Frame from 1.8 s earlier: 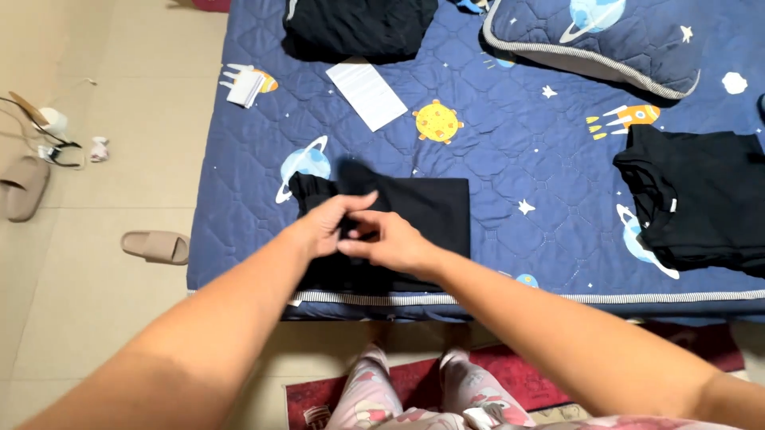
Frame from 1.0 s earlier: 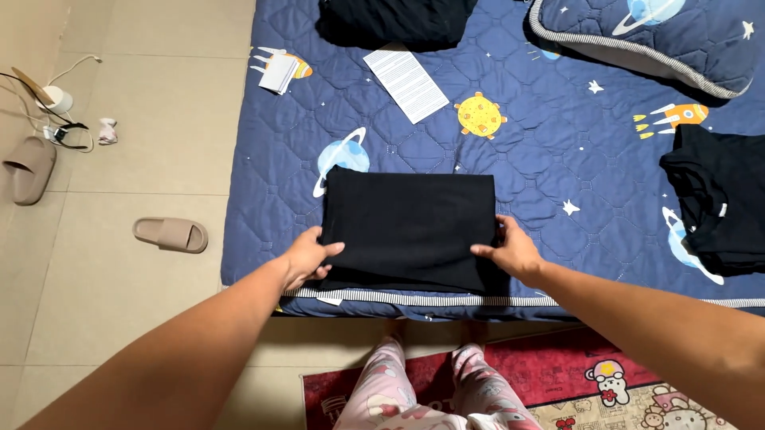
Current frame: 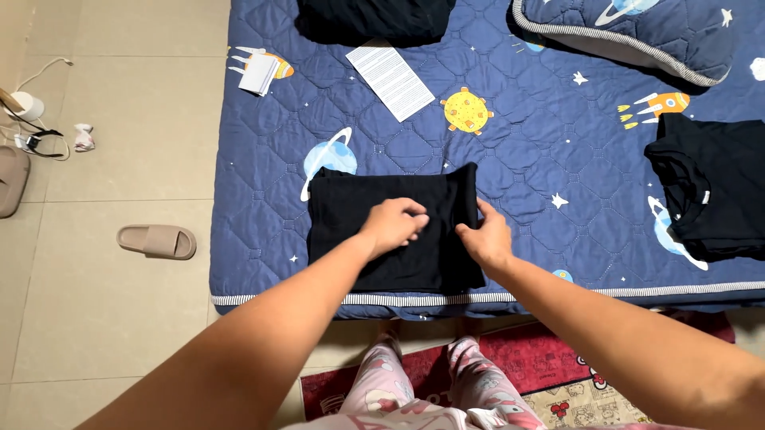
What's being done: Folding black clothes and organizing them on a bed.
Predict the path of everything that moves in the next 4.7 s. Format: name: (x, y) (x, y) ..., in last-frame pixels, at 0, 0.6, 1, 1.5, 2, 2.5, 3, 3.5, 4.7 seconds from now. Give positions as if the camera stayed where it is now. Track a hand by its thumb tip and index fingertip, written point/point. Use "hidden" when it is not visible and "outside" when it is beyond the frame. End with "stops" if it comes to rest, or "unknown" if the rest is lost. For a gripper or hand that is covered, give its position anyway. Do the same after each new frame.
black folded shirt: (394, 233) (395, 230) (381, 228) (442, 22) (438, 205) (435, 211) (435, 194) (433, 185) (427, 158)
left hand: (426, 224)/(422, 214) (464, 244)/(446, 211) (428, 237)/(424, 231) outside (409, 248)/(412, 241) (395, 248)/(397, 249) (406, 217)/(401, 211) (389, 171)/(388, 199) (446, 139)/(415, 140)
right hand: (459, 227)/(470, 198) (466, 216)/(461, 192) (482, 231)/(453, 212) outside (471, 254)/(470, 236) (450, 279)/(442, 245) (438, 215)/(444, 204) (440, 184)/(435, 176) (438, 156)/(439, 163)

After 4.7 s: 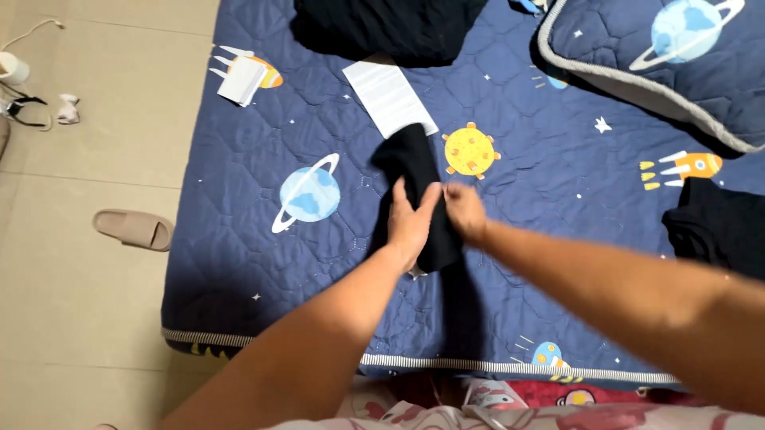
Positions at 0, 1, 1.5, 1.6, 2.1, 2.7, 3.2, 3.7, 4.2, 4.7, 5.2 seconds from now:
black folded shirt: (421, 191) (256, 136) (234, 148) stops
black T-shirt: (721, 227) (721, 227) (721, 227) (721, 227) (710, 251) (626, 206) (555, 211) (482, 317) (505, 236) (467, 224) (463, 212)
left hand: (439, 186)/(406, 174) (283, 165)/(235, 107) (436, 212)/(413, 159) (506, 261)/(510, 216) (712, 311)/(695, 285) (759, 232)/(762, 257) outside outside/(558, 325) (332, 251)/(359, 224) (382, 282)/(379, 251) (379, 174)/(380, 164)
right hand: (433, 191)/(434, 197) (370, 261)/(365, 242) (571, 297)/(567, 277) (621, 316)/(619, 298) outside outside outside (624, 391)/(513, 383) outside/(730, 263) (633, 295)/(621, 272) (637, 201)/(618, 157)

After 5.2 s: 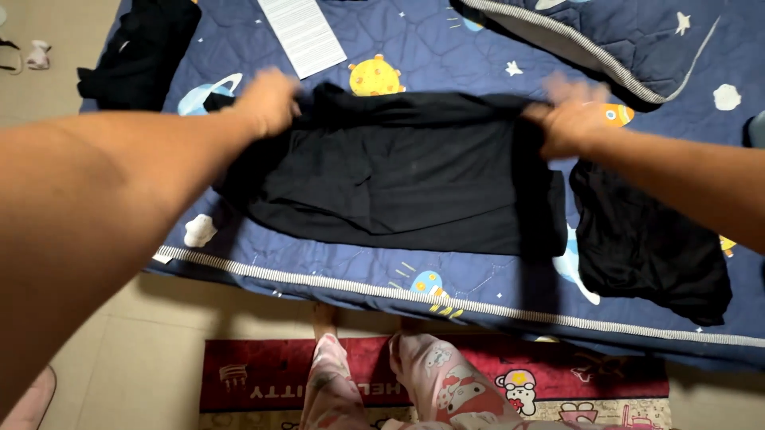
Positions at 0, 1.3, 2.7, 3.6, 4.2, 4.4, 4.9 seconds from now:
black T-shirt: (394, 173) outside outside (396, 160) (387, 207) (391, 205) (382, 189)
left hand: (291, 110)/(296, 103) outside outside (160, 109)/(137, 118) (182, 231)/(164, 228) (200, 235)/(182, 250) (227, 213)/(220, 203)
right hand: (542, 156)/(526, 112) outside outside (624, 178)/(620, 168) (571, 295)/(561, 259) (573, 303)/(568, 259) (339, 167)/(372, 144)

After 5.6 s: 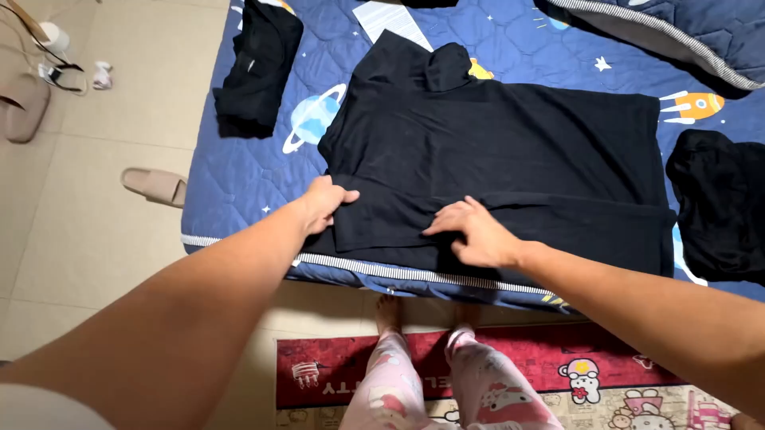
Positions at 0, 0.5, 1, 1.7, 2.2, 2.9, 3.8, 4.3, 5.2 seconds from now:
black T-shirt: (490, 167) (471, 185) (473, 196) (479, 189) (487, 228) (476, 221) (482, 228) (474, 219) (461, 224)
left hand: (358, 193)/(358, 186) (359, 95)/(334, 91) (340, 77)/(324, 77) (350, 61)/(350, 73) (330, 201)/(327, 209) (327, 148)/(313, 141) (337, 195)/(311, 172) (329, 202)/(333, 173) (566, 191)/(519, 181)
right hand: (463, 246)/(430, 238) (591, 142)/(596, 103) (637, 112)/(629, 109) (653, 185)/(654, 174) (659, 273)/(641, 264) (615, 244)/(643, 205) (450, 219)/(448, 194) (426, 224)/(423, 192) (583, 233)/(588, 222)

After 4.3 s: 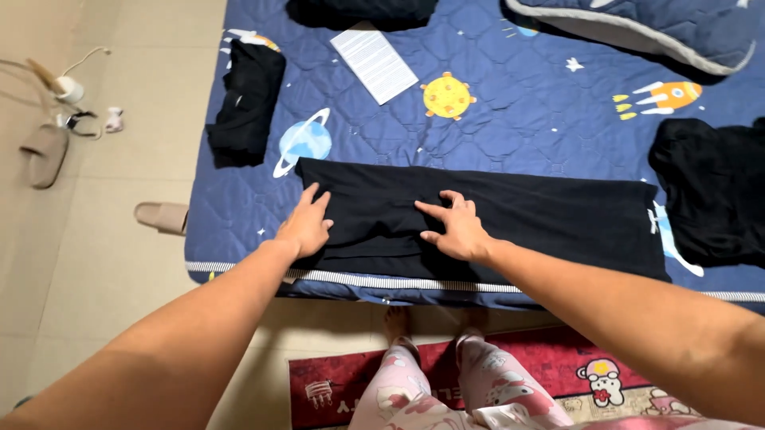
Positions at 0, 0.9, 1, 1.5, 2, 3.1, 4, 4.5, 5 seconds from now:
black T-shirt: (472, 227) (461, 233) (438, 237) (386, 229) (386, 227) (394, 235) (429, 247) (431, 247) (425, 243)
left hand: (330, 221)/(332, 193) (558, 194)/(514, 185) (530, 193)/(510, 197) (334, 208)/(337, 197) (302, 216)/(275, 185) (448, 271)/(450, 243) (527, 306)/(495, 280) (509, 300)/(499, 288) (469, 270)/(471, 270)
right hand: (425, 235)/(420, 204) (586, 232)/(591, 221) (515, 240)/(525, 209) (479, 222)/(494, 198) (458, 227)/(476, 219) (491, 235)/(464, 231) (551, 257)/(501, 259) (544, 252)/(512, 253) (505, 237)/(487, 245)

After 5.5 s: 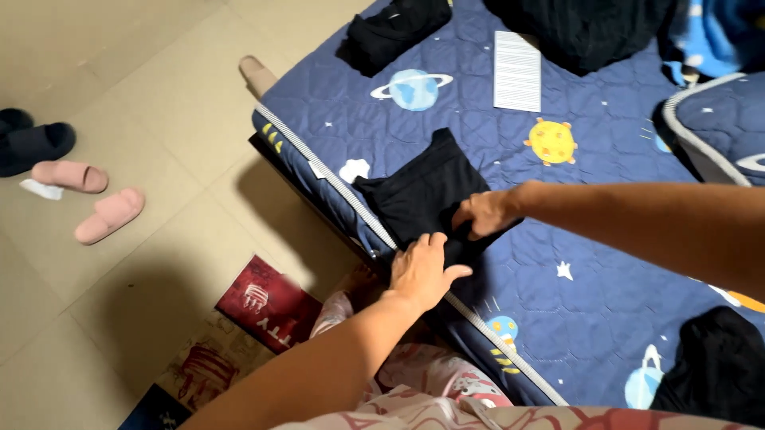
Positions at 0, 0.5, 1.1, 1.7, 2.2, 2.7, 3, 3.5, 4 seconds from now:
black T-shirt: (433, 201) (424, 189) (390, 175) (386, 147) (375, 141) (414, 27) (420, 8) (408, 15) (412, 57)
left hand: (464, 260)/(441, 240) (421, 231)/(421, 237) (381, 201)/(364, 200) (341, 142)/(331, 166) (381, 162)/(360, 167) (437, 35)/(426, 12) (407, 11)/(408, 13) (381, 48)/(379, 30) (513, 242)/(503, 243)
right hand: (472, 240)/(453, 233) (463, 255)/(433, 216) (410, 195)/(406, 167) (389, 152)/(382, 140) (385, 130)/(393, 134) (424, 24)/(406, 43) (420, 25)/(432, 52) (404, 33)/(406, 61) (560, 348)/(547, 352)

